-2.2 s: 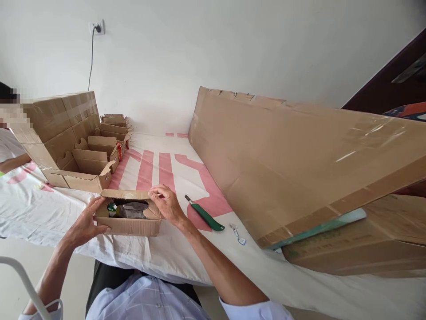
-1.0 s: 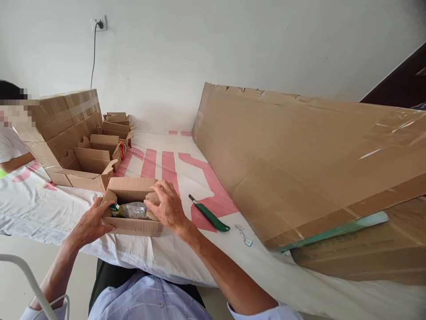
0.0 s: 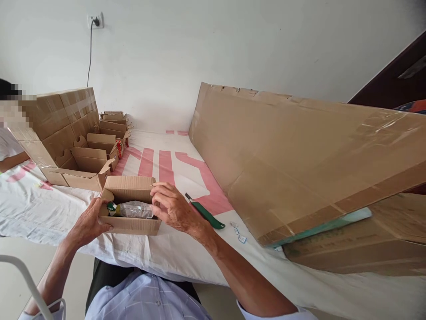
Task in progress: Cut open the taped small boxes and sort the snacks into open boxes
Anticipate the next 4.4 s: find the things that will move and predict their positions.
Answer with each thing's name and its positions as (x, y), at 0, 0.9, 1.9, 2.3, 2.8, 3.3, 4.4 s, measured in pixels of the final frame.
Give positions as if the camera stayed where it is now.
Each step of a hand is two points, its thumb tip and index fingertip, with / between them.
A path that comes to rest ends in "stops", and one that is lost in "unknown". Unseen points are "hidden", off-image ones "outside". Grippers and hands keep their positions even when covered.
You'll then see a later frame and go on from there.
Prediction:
green and yellow snack bag: (130, 210) (125, 211) (122, 203) (122, 198) (126, 183) (121, 176) (134, 174)
left hand: (108, 223)/(110, 205) (112, 227)/(103, 201) (115, 226)/(99, 198) (116, 217)/(103, 196) (113, 217)/(103, 196) (128, 195)/(125, 171) unknown
right hand: (152, 204)/(152, 210) (138, 202)/(135, 206) (123, 196)/(126, 203) (128, 187)/(128, 192) (140, 160)/(142, 164) (136, 140)/(138, 148) (137, 190)/(130, 185)

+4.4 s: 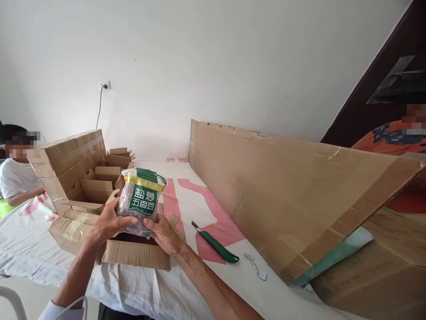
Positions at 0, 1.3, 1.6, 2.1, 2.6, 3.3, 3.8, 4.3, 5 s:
small cardboard box: (138, 244) (138, 244) (138, 244) (138, 244) (138, 244) (138, 244) (138, 244) (147, 232) (149, 257)
green and yellow snack bag: (140, 203) (137, 202) (136, 200) (137, 203) (137, 201) (138, 195) (137, 197) (159, 183) (181, 187)
right hand: (143, 218)/(137, 214) (143, 220)/(140, 212) (145, 214)/(142, 212) (146, 212)/(140, 209) (146, 208)/(144, 206) (151, 204)/(145, 200) (148, 206)/(143, 200) (164, 199)/(162, 194) (180, 199)/(181, 198)

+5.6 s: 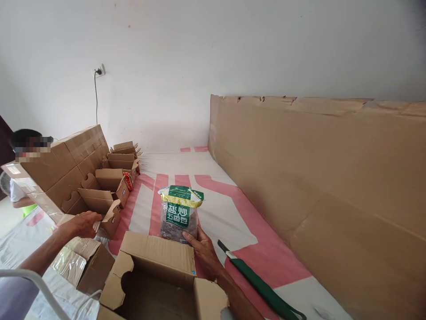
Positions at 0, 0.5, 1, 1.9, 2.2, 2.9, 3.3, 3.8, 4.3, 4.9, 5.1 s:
green and yellow snack bag: (180, 213) (180, 214) (182, 213) (183, 211) (182, 211) (179, 213) (168, 213) (125, 214) (102, 208) (108, 209) (109, 211)
open cardboard box with notched flaps: (95, 212) (96, 211) (100, 201) (108, 190) (109, 187) (109, 188) (106, 191) stops
left hand: (92, 234)/(102, 225) (98, 223)/(101, 223) (106, 209)/(107, 210) (109, 201)/(111, 200) (113, 196)/(114, 193) (110, 198)/(113, 192) (108, 205)/(113, 193) (97, 196)/(102, 190) (84, 203)/(87, 203) (101, 214)/(108, 211) (100, 216)/(108, 209)
right hand: (184, 230)/(182, 222) (185, 229)/(182, 221) (185, 228)/(183, 218) (186, 228)/(185, 221) (186, 229)/(185, 222) (184, 229)/(182, 222) (175, 229)/(172, 225) (138, 222)/(141, 217) (112, 210)/(113, 206) (118, 206)/(122, 201) (132, 218)/(134, 209)

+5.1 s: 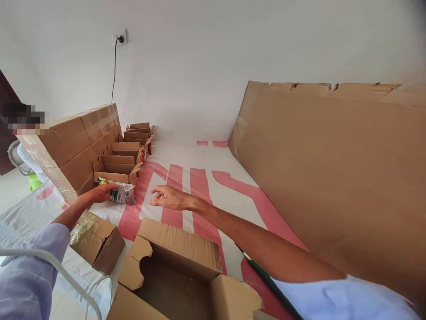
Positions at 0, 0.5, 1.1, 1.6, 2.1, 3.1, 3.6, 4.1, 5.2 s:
small cardboard box: (177, 276) (180, 281) (183, 272) (180, 270) (181, 273) (156, 231) (111, 206) (102, 205) (105, 199)
left hand: (110, 197)/(118, 191) (106, 204)/(115, 197) (115, 195)/(119, 185) (113, 188)/(113, 190) (107, 194)/(113, 189) (135, 259)/(144, 224) (97, 222)/(99, 224) (85, 217)/(92, 218) (96, 208)/(100, 207)
right hand: (148, 203)/(149, 195) (193, 257)/(181, 236) (192, 246)/(181, 221) (195, 247)/(184, 229) (195, 250)/(186, 220) (161, 210)/(155, 195) (152, 193)/(151, 185) (114, 235)/(124, 202) (116, 227)/(123, 198)

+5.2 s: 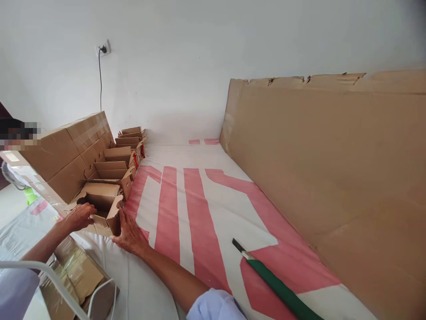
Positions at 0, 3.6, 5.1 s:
small cardboard box: (99, 211) outside outside
small box with shiny tape: (79, 283) (154, 301) (158, 314)
green utility knife: (275, 284) (275, 284) (150, 312)
left hand: (91, 221)/(95, 219) (104, 308)/(110, 286) (118, 308)/(122, 287)
right hand: (113, 238)/(118, 207) (195, 291)/(194, 300) (158, 318)/outside

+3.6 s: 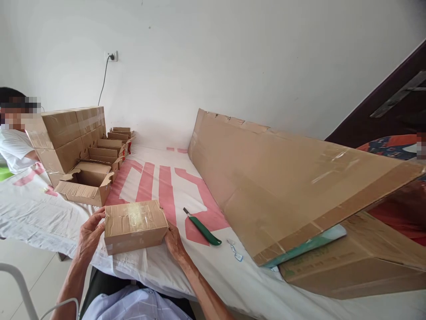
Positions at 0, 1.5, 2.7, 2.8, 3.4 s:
green utility knife: (203, 228) (140, 209) (137, 211) (137, 211) (142, 209)
left hand: (108, 220)/(107, 218) (114, 225)/(115, 218) (114, 232)/(117, 218) stops
right hand: (160, 224)/(158, 231) (144, 210)/(144, 217) (140, 211)/(150, 221) (141, 211)/(149, 221) (145, 208)/(150, 220)

